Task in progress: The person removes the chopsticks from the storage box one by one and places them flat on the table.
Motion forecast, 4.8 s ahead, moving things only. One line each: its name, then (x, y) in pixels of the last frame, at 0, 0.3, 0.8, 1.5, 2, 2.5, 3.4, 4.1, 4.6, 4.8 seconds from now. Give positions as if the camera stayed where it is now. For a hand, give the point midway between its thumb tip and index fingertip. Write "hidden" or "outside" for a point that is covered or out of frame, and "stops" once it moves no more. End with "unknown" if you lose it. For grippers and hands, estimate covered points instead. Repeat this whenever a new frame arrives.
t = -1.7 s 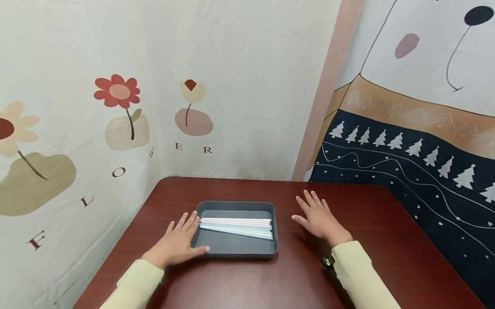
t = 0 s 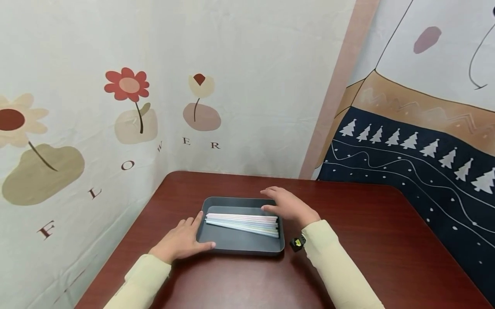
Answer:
cream chopstick: (242, 215) (242, 215) (242, 215) (242, 215) (241, 216) (242, 218) (243, 215) (242, 207) (254, 197) (268, 193)
right hand: (254, 202) (245, 207) (237, 211) (235, 215) (235, 218) (235, 219) (234, 217) (235, 209) (249, 198) (262, 195)

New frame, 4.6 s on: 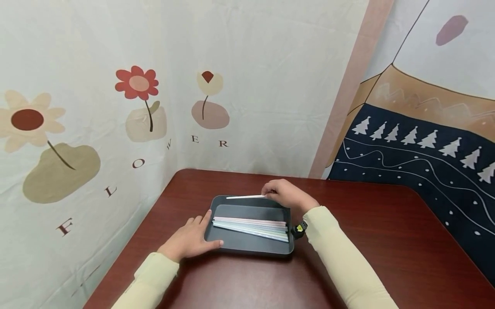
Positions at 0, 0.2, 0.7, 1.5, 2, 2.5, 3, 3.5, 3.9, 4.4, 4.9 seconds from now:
cream chopstick: (262, 197) (276, 193) (317, 194) (340, 201) (339, 206) stops
right hand: (257, 197) (271, 195) (310, 196) (333, 203) (332, 208) (332, 205) (306, 192) (273, 194) (254, 208) (246, 219) (245, 220)

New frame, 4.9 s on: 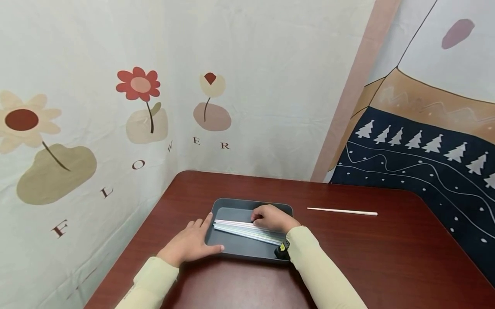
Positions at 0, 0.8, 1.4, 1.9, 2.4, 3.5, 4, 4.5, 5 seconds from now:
pink chopstick: (251, 223) (251, 221) (251, 221) (253, 222) (253, 218) (272, 204) (302, 204) (334, 208) (344, 216)
right hand: (246, 224) (245, 224) (247, 223) (247, 224) (246, 219) (266, 205) (296, 206) (327, 210) (336, 218)

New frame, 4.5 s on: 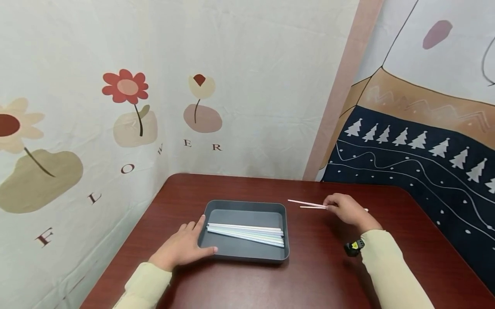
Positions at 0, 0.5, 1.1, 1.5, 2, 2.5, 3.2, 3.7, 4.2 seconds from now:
pink chopstick: (326, 206) (336, 214) stops
right hand: (319, 208) (328, 216) (330, 218) (330, 218) (330, 218) (330, 218) (329, 211) (295, 202) (263, 206)

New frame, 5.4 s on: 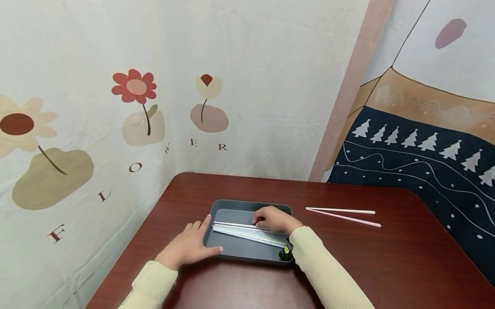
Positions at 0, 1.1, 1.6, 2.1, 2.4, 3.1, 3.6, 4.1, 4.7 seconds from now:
pink chopstick: (251, 226) (252, 224) (252, 218) (258, 212) (270, 210) (315, 212) (340, 220) (348, 226) (350, 227)
right hand: (248, 226) (247, 227) (246, 221) (254, 214) (266, 212) (311, 213) (333, 221) (342, 227) (343, 229)

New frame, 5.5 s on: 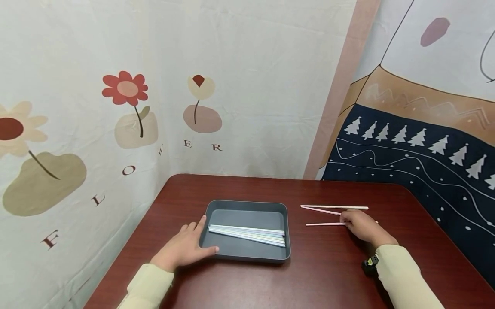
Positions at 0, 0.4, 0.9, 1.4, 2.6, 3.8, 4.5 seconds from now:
right hand: (338, 225) (338, 225) (336, 225) (335, 224) (335, 224) (336, 223) (327, 213)

